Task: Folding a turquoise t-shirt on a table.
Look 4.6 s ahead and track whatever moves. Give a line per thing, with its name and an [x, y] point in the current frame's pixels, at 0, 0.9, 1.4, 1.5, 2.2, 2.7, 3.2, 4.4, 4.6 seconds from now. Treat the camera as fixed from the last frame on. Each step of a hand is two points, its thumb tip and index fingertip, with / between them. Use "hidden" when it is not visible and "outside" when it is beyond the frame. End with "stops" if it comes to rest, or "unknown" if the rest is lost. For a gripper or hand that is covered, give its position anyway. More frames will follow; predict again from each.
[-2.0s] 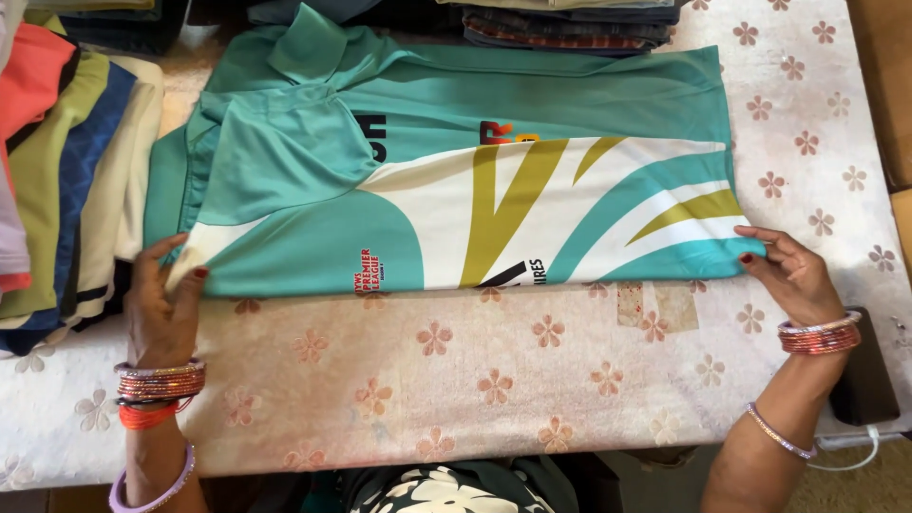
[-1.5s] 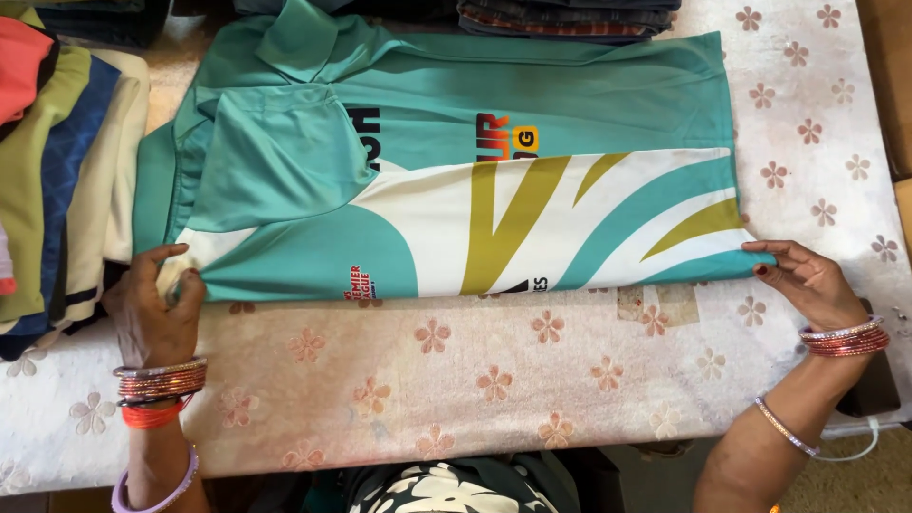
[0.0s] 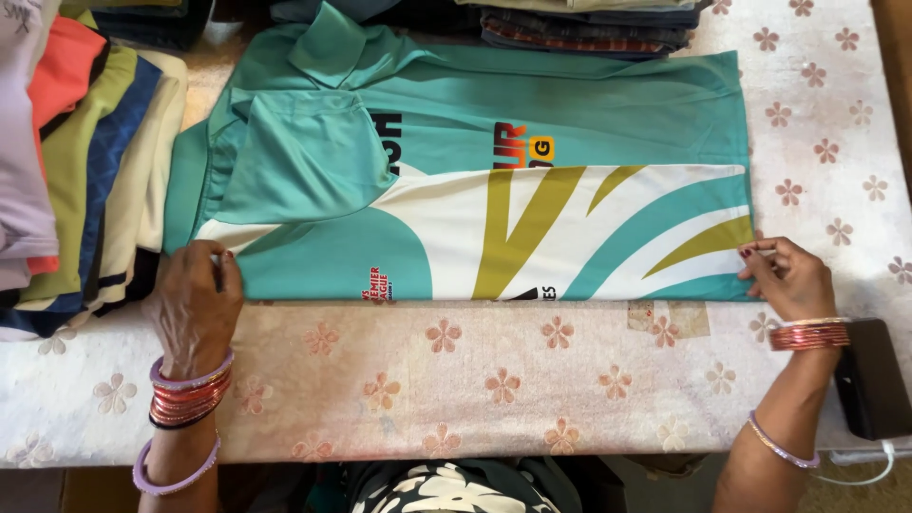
left hand: [225, 254]/[217, 258] [488, 343]/[510, 288] [502, 291]/[501, 279] [505, 288]/[504, 275] [515, 304]/[506, 278] [519, 304]/[521, 293] [520, 309]/[520, 301] stops
right hand: [747, 259]/[746, 250] [714, 249]/[743, 213] [726, 261]/[750, 251] [727, 261]/[748, 252] [730, 257]/[757, 240] [749, 286]/[770, 266] [745, 295]/[771, 271] [753, 303]/[776, 278] [747, 304]/[767, 279]

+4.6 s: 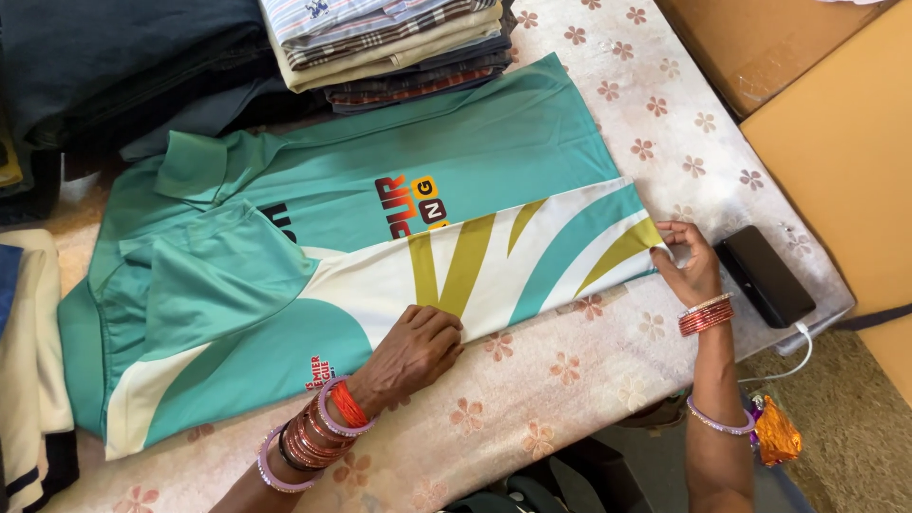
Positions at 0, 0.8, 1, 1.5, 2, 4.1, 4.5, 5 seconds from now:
turquoise t-shirt: [356, 251] [355, 252] [360, 252] [365, 251] [366, 249] [362, 222] [332, 247] [346, 245]
left hand: [461, 350]/[454, 339] [466, 360]/[467, 324] [465, 359]/[467, 324] [467, 363]/[469, 325] [468, 364]/[467, 327] [212, 415]/[167, 378] [204, 418]/[161, 377] [207, 427]/[192, 391]
right hand: [653, 253]/[660, 225] [581, 240]/[590, 195] [601, 223]/[619, 181] [490, 303]/[479, 246] [575, 196]/[597, 158] [515, 168]/[502, 143] [267, 255]/[234, 228] [239, 240]/[218, 196]

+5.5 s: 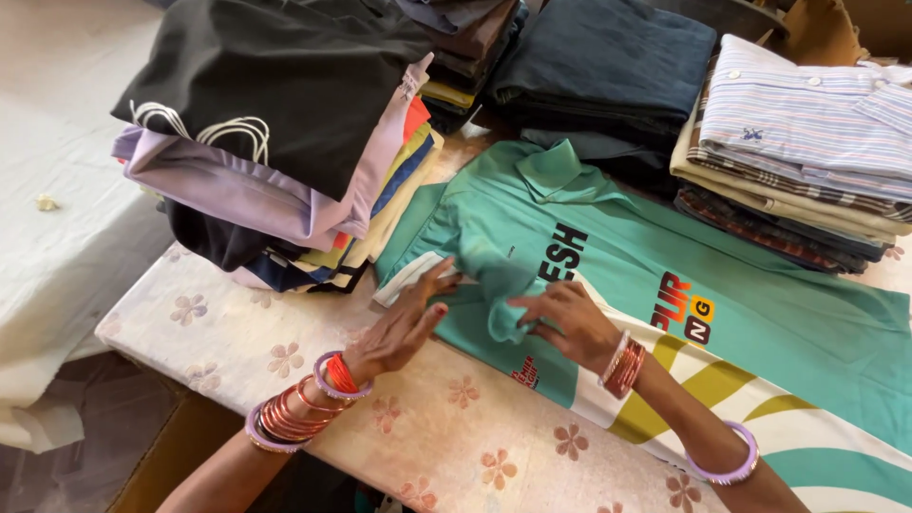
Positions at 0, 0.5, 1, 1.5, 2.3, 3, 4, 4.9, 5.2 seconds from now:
left hand: [447, 311]/[452, 260] [446, 311]/[463, 276] [451, 313]/[454, 270] [443, 311]/[448, 262] [446, 306]/[452, 289] [439, 298]/[444, 284] [438, 297]/[444, 262] [467, 225]/[468, 206] [513, 278]/[512, 239]
right hand: [529, 334]/[509, 301] [567, 317]/[559, 311] [568, 329]/[556, 327] [553, 344]/[544, 330] [551, 340]/[540, 326] [548, 341]/[538, 326] [549, 344]/[537, 327] [541, 357]/[540, 346] [533, 348]/[527, 305]

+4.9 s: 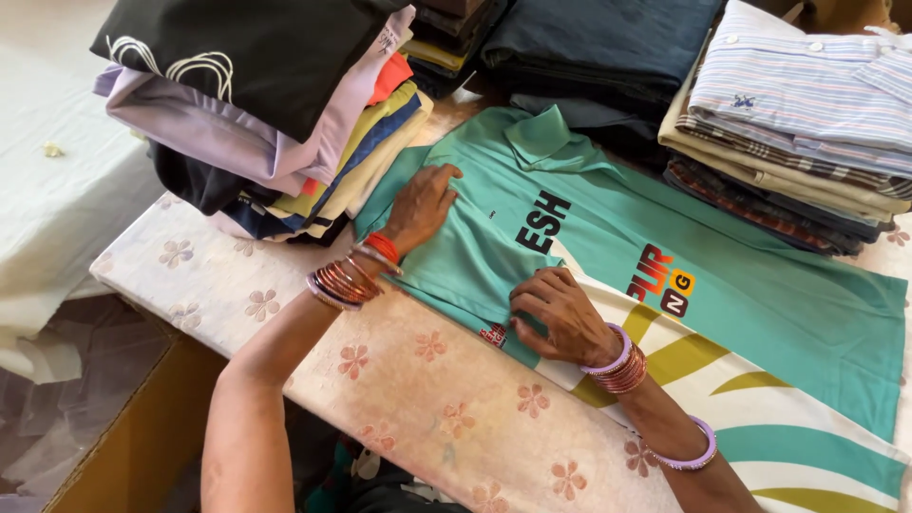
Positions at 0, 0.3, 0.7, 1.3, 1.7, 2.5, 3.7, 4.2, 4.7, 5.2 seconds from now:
turquoise t-shirt: [620, 276] [621, 277] [619, 273] [620, 276] [615, 280] [608, 304] [603, 300] [593, 312] [610, 333] [614, 336]
left hand: [455, 193]/[457, 174] [496, 245]/[496, 206] [490, 290]/[488, 220] [564, 207]/[568, 160] [578, 182]/[583, 127] [581, 215]/[557, 185] [581, 195]/[556, 196] [559, 199]/[553, 183] [472, 243]/[499, 237] [458, 254]/[499, 246]
right hand: [517, 322]/[517, 311] [510, 313]/[506, 271] [508, 308]/[520, 251] [506, 309]/[518, 252] [501, 310]/[516, 252] [511, 313]/[510, 260] [781, 320]/[798, 282] [881, 353]/[883, 342] outside outside

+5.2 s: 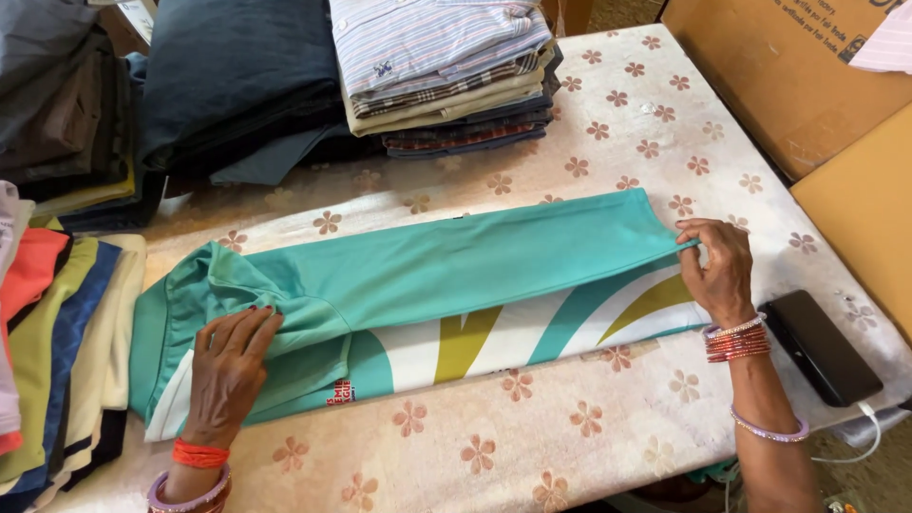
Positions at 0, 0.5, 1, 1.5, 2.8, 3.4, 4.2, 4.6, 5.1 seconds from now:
left hand: [251, 348]/[277, 314] [265, 372]/[248, 360] [221, 322]/[212, 310] [194, 318]/[174, 305] [184, 312]/[192, 302] [181, 274]/[174, 268] [180, 279]/[160, 272] [157, 279]/[150, 268] [163, 278]/[163, 272]
right hand: [690, 242]/[684, 240] [710, 232]/[694, 248] [709, 237]/[688, 237] [561, 250]/[550, 247] [316, 244]/[324, 254] [278, 425]/[252, 425] [271, 416]/[253, 412] stops

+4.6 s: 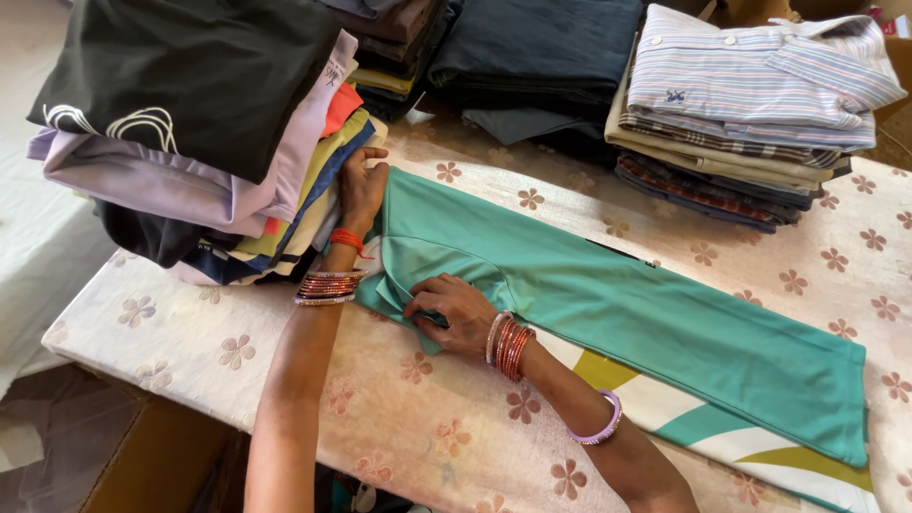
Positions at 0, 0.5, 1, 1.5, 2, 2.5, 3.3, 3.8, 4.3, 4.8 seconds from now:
left hand: [386, 168]/[385, 157] [393, 169]/[396, 166] [395, 184]/[401, 173] [445, 214]/[442, 208] [442, 198]/[440, 199] [433, 179]/[446, 207] [434, 175]/[446, 205] [448, 200]/[450, 200] [421, 203]/[418, 210] [423, 214]/[431, 201]
right hand: [419, 326]/[410, 315] [422, 327]/[413, 317] [414, 328]/[405, 319] [448, 287]/[435, 278] [457, 317]/[457, 291] [492, 246]/[477, 233] [524, 202]/[517, 183] [517, 234]/[525, 209] [528, 219]/[531, 197] [518, 282]/[514, 255]

